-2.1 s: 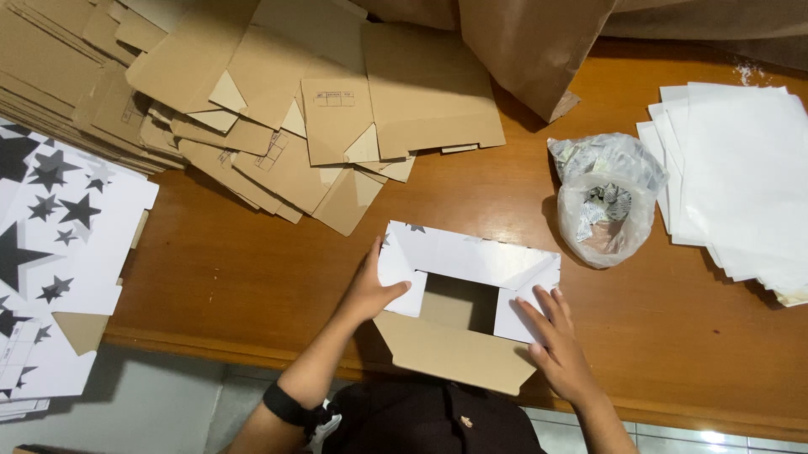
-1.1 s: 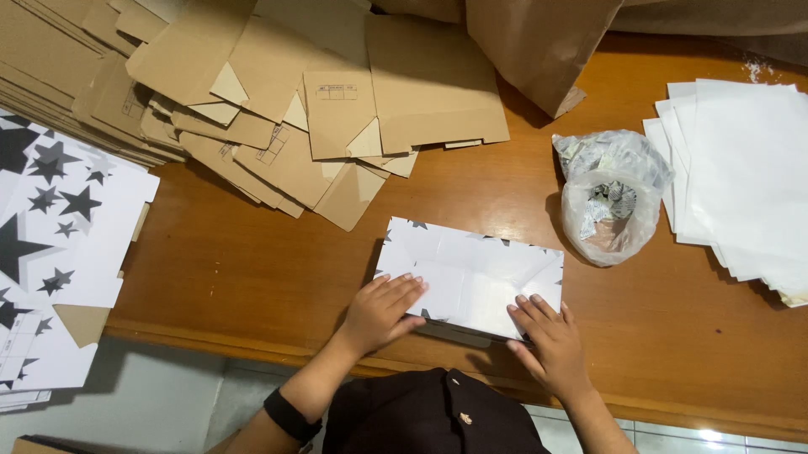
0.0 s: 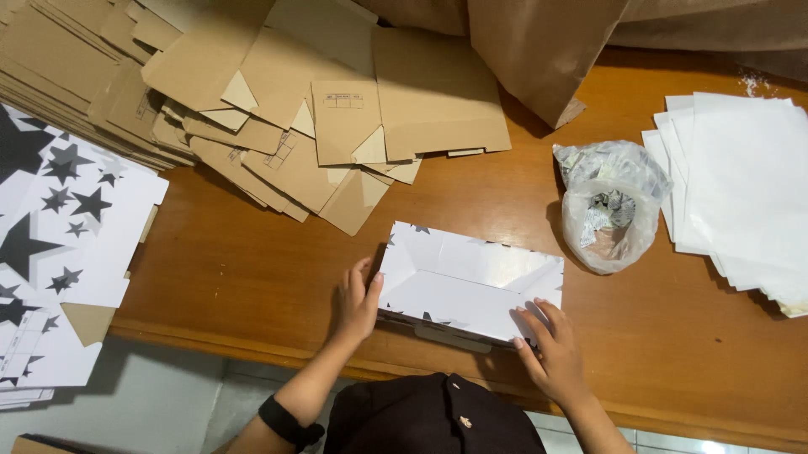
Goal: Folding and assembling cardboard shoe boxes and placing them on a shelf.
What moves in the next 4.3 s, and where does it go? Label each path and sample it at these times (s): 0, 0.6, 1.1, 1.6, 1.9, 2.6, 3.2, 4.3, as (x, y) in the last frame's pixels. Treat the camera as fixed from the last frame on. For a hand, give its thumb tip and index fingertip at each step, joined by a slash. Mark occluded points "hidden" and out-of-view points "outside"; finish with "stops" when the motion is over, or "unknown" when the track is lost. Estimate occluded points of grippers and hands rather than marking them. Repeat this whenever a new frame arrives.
star-patterned shoe box: (470, 285) (428, 247) (431, 236) (438, 234) (463, 239) (468, 264) (472, 256) (493, 247)
white tissue paper sheet: (754, 192) (754, 192) (754, 192) (754, 192) (754, 192) (754, 192) (754, 192) (777, 185)
left hand: (380, 277)/(370, 259) (395, 283)/(346, 221) (469, 327)/(494, 316) (472, 338)/(492, 338) (453, 324)/(462, 307) (440, 315)/(422, 316) (453, 329)/(444, 307) (425, 290)/(427, 278)
right hand: (516, 340)/(522, 311) (499, 326)/(498, 291) (523, 304)/(530, 275) (500, 275)/(490, 248) (546, 251)/(542, 237) (544, 244)/(607, 218) (491, 355)/(479, 330) (675, 255)/(681, 250)

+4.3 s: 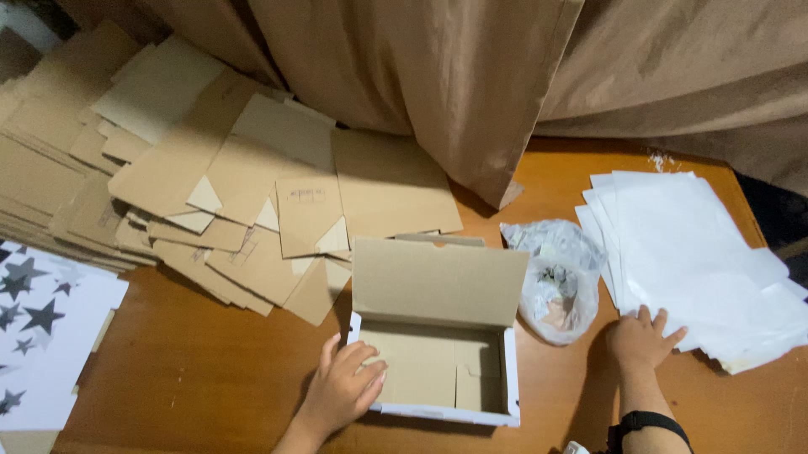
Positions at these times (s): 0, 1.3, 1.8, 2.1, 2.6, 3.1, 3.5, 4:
star-patterned shoe box: (436, 340) (411, 357) stops
white tissue paper sheet: (688, 259) (499, 375) (423, 438) (416, 449) (412, 421) (426, 384) (424, 360) (429, 361)
left hand: (380, 379)/(381, 366) (440, 401)/(451, 387) (366, 418)/(354, 405) (309, 375)/(308, 367) (310, 310)/(313, 307) (353, 284)/(345, 267) (376, 295)/(364, 271) (386, 306)/(366, 277)
right hand: (619, 323)/(624, 317) (461, 427)/(449, 409) (528, 428)/(556, 378) (498, 414)/(493, 408) (498, 377)/(490, 372) (479, 336)/(480, 339) (479, 335)/(487, 329) (477, 334)/(487, 335)

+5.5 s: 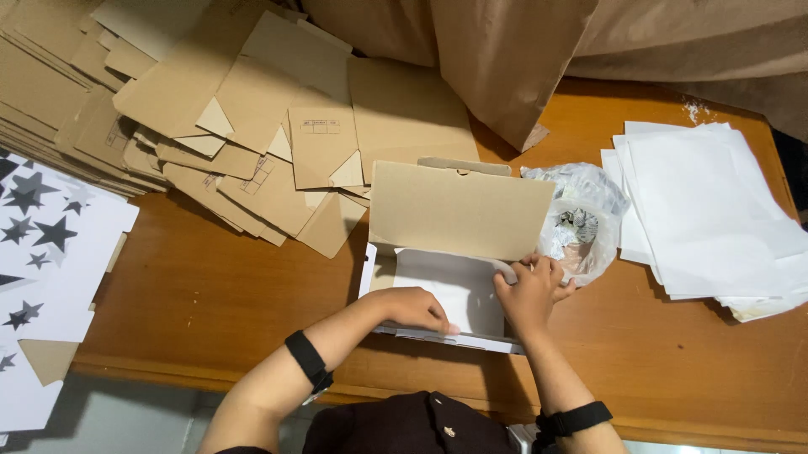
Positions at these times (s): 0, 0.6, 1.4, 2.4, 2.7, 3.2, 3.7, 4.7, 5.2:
star-patterned shoe box: (452, 265) (455, 263) (456, 264) (457, 264) (457, 264) (454, 260) (454, 260) (451, 266) (451, 289)
white tissue paper sheet: (449, 293) (451, 290) (451, 289) (451, 283) (448, 286) (447, 287) (448, 291) (443, 308) (443, 308)
small silica gel packet: hidden hidden hidden (473, 288) (454, 277) (454, 277) hidden hidden hidden
left hand: (453, 335)/(438, 332) (443, 316)/(438, 311) (440, 328)/(437, 326) (440, 327)/(436, 325) (441, 329)/(437, 327) (434, 272)/(447, 249) (424, 290)/(421, 290) (386, 202)/(377, 186) (396, 295)/(368, 252)
right hand: (498, 276)/(508, 272) (494, 287)/(504, 276) (554, 261)/(566, 259) (478, 300)/(479, 290) (482, 292)/(482, 278) (472, 306)/(478, 303) (478, 296)/(481, 270) (500, 292)/(501, 273) (529, 335)/(570, 307)

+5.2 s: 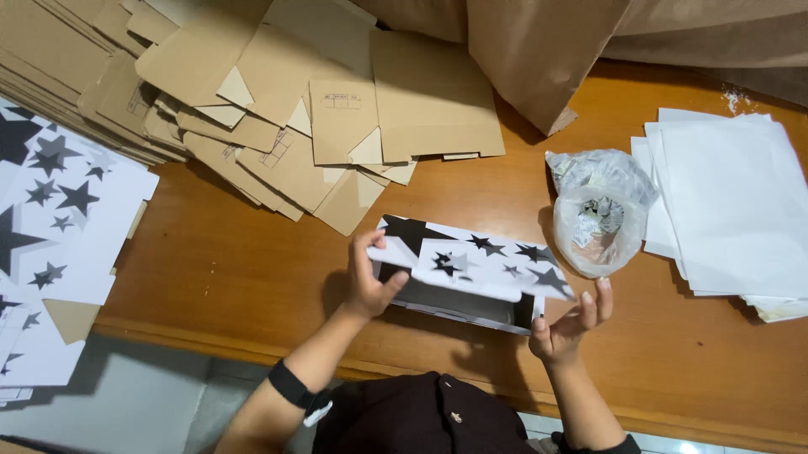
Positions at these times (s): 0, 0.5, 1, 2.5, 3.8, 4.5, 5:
star-patterned shoe box: (465, 272) (455, 267) (455, 260) (455, 250) (461, 247) stops
left hand: (407, 277)/(379, 233) (405, 300)/(385, 271) (409, 303)/(403, 299) (420, 291)/(421, 266) (433, 287)/(424, 268) (445, 289)/(427, 271) (447, 291)/(426, 269)
right hand: (544, 320)/(588, 293) (487, 318)/(509, 282) (491, 300)/(513, 280) (484, 304)/(499, 281) (474, 304)/(465, 289) stops

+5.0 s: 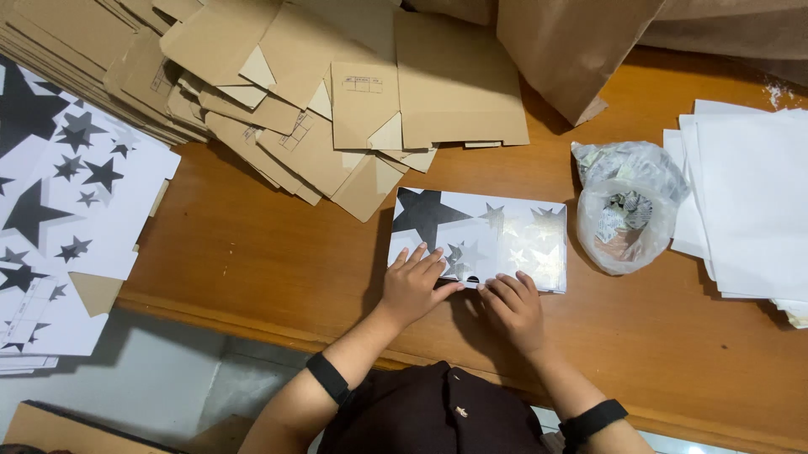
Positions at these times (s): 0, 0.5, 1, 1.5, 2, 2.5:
star-patterned shoe box: (477, 241) (477, 242) (478, 240) (478, 237) (477, 234) (455, 249)
left hand: (461, 287)/(440, 263) (458, 288)/(454, 267) (460, 284)/(455, 266) (477, 291)/(467, 251) (476, 277)/(471, 243) (429, 281)/(439, 256)
right hand: (486, 297)/(483, 285) (487, 298)/(481, 286) (492, 284)/(492, 271) (490, 281)/(496, 279) (523, 224)/(551, 188) (519, 256)/(541, 245)

